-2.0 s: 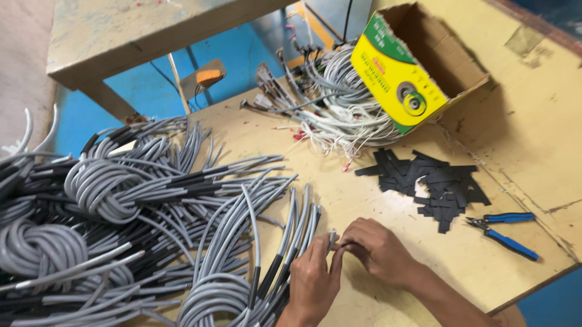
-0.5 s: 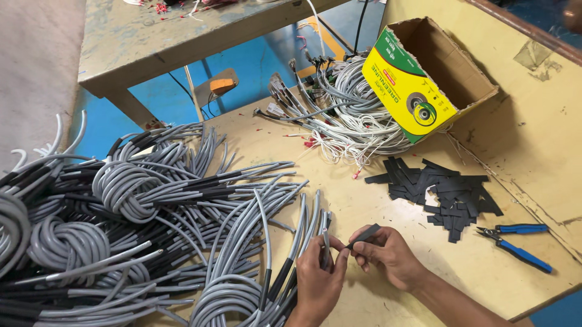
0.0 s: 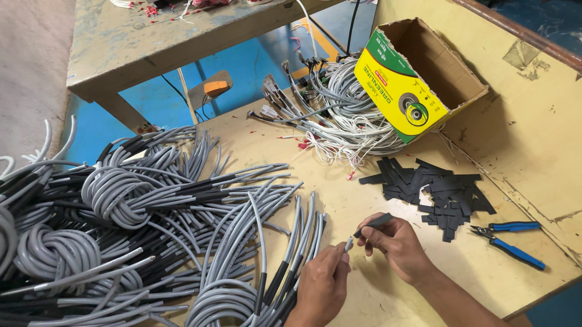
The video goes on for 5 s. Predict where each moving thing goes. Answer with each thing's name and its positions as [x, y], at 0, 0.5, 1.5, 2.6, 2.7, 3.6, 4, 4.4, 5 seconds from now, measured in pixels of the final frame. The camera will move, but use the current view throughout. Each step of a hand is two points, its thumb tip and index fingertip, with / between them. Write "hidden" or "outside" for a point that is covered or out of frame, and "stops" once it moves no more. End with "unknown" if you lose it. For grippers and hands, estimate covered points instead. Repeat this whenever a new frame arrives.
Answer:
black heat-shrink sleeve: [374, 224] [373, 225] [372, 228] [358, 239] [358, 239] [353, 249] [351, 247] [349, 252] [345, 254]
left hand: [345, 258]/[347, 245] [347, 257]/[348, 243] [350, 260]/[351, 247] [341, 263]/[343, 237] [342, 264]/[341, 244] [334, 258]/[336, 241] [333, 252]/[331, 244] [336, 251]/[336, 248] [349, 262]/[338, 267]
right hand: [367, 231]/[362, 230] [367, 231]/[362, 230] [363, 241]/[360, 239] [358, 242]/[352, 241] [359, 239]/[354, 241] [357, 247]/[350, 249] [357, 241]/[351, 242] [344, 263]/[337, 260] [358, 238]/[354, 243]

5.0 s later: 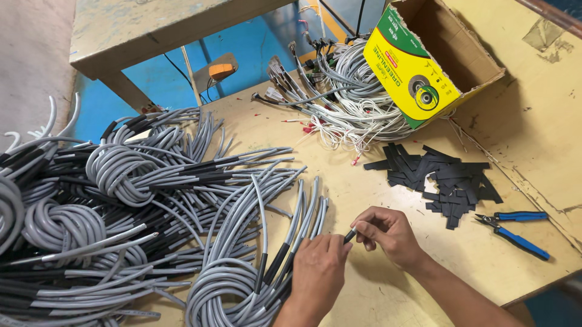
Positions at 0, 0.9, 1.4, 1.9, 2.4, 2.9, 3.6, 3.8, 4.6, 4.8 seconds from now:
knotted bundle of grey cables: [229, 277] [230, 278] [228, 278] [231, 278] [228, 279] [247, 272] [250, 280] [249, 280] [232, 259] [235, 255]
black heat-shrink sleeve: [346, 239] [312, 272] [309, 277] [309, 277] [309, 277] [309, 277] [309, 277] [309, 277] hidden hidden
left hand: [349, 248]/[339, 251] [304, 260]/[301, 248] [296, 237]/[288, 222] [312, 250]/[301, 231] [297, 239]/[297, 231] [193, 249]/[221, 209] [247, 237]/[222, 233] [245, 246]/[221, 246] [315, 287]/[301, 240] [318, 291]/[303, 252]
right hand: [360, 224]/[356, 229] [354, 224]/[353, 216] [356, 220]/[355, 216] [358, 220]/[357, 217] [358, 221]/[358, 219] [361, 221]/[359, 217] [360, 218]/[359, 215] [357, 218]/[357, 216] [357, 211]/[356, 211] [355, 214]/[355, 213]

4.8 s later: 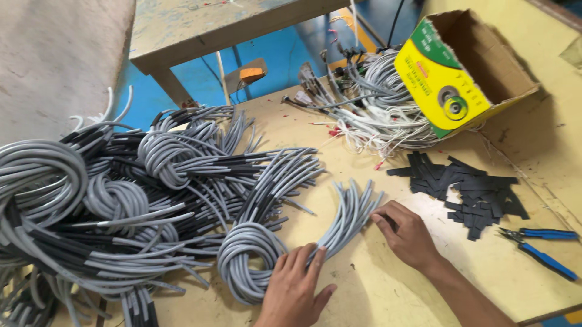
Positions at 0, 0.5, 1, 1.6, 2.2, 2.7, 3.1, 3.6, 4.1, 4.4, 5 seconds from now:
black heat-shrink sleeve: hidden hidden hidden hidden hidden [415, 207] [422, 206] [422, 207] [385, 219] [379, 222] [379, 222]
left hand: [331, 289]/[319, 249] [351, 242]/[333, 209] [345, 243]/[341, 219] [358, 241]/[352, 213] [353, 239]/[351, 222] [358, 242]/[356, 222] [357, 240]/[357, 223] [357, 239]/[357, 222] [361, 231]/[360, 225] [360, 232]/[365, 233] [359, 232]/[361, 231]
right hand: [373, 218]/[374, 218] [412, 199]/[420, 185] [400, 199]/[408, 194] [407, 201]/[411, 194] [409, 207]/[414, 204] [407, 210]/[415, 205] [415, 209]/[422, 203] [417, 207]/[425, 206] [401, 207]/[398, 209] [394, 213]/[393, 214] [372, 232]/[368, 224]

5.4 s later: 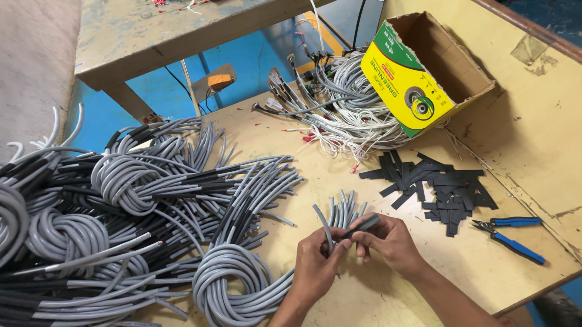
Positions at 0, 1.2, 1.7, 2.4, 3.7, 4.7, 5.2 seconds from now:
black heat-shrink sleeve: [361, 227] [363, 240] [363, 244] [363, 235] [371, 241] [368, 244] [370, 246]
left hand: [348, 241]/[345, 237] [338, 238]/[341, 244] [335, 238]/[342, 245] [338, 244]/[343, 244] [348, 253]/[349, 253] stops
right hand: [357, 235]/[352, 229] [353, 250]/[348, 239] [351, 254]/[346, 241] [356, 246]/[350, 237] [358, 254]/[355, 246] stops

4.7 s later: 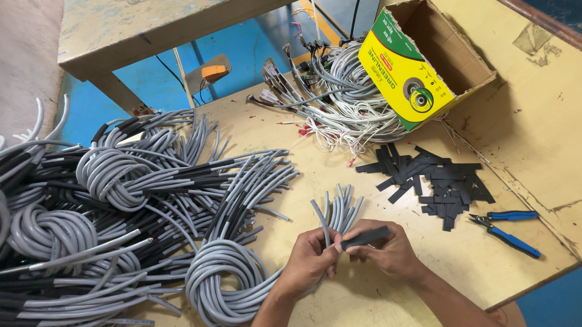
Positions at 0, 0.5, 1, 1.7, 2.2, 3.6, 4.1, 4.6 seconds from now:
black heat-shrink sleeve: [365, 238] [367, 240] [348, 220] [342, 234] [344, 235] [346, 237] [343, 235] [339, 233]
left hand: [340, 247]/[342, 247] [342, 247]/[343, 248] [334, 236]/[331, 236] [340, 239]/[333, 241] [341, 240]/[333, 242] [341, 239]/[336, 239] [348, 239]/[339, 240] [340, 238]/[335, 233]
right hand: [351, 250]/[347, 242] [351, 249]/[349, 243] [352, 233]/[357, 203] [352, 241]/[346, 229] [353, 241]/[346, 229] [352, 240]/[350, 229] [351, 239]/[351, 232] [344, 238]/[347, 234]

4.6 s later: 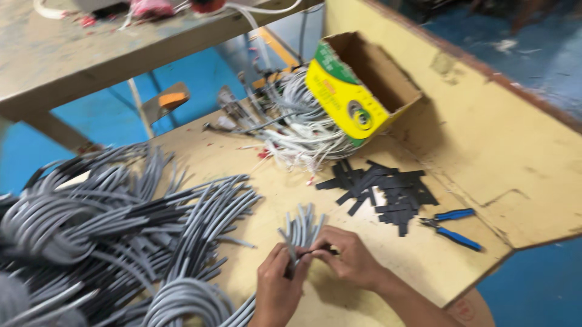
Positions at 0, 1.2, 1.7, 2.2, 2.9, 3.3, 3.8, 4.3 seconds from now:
black heat-shrink sleeve: [307, 252] [309, 241] [312, 242] [331, 225] [344, 217] [345, 219] [347, 221] [340, 222]
left hand: [309, 256]/[303, 252] [291, 253]/[290, 249] [293, 254]/[292, 250] [286, 251]/[278, 227] [314, 255]/[315, 235] [318, 255]/[319, 233] [320, 259]/[324, 239] [323, 258]/[322, 247]
right hand: [313, 255]/[315, 251] [304, 245]/[298, 244] [303, 247]/[301, 248] [325, 227]/[322, 228] [337, 221]/[333, 221] [337, 228]/[335, 227] [341, 231]/[338, 228] [337, 229]/[330, 226]

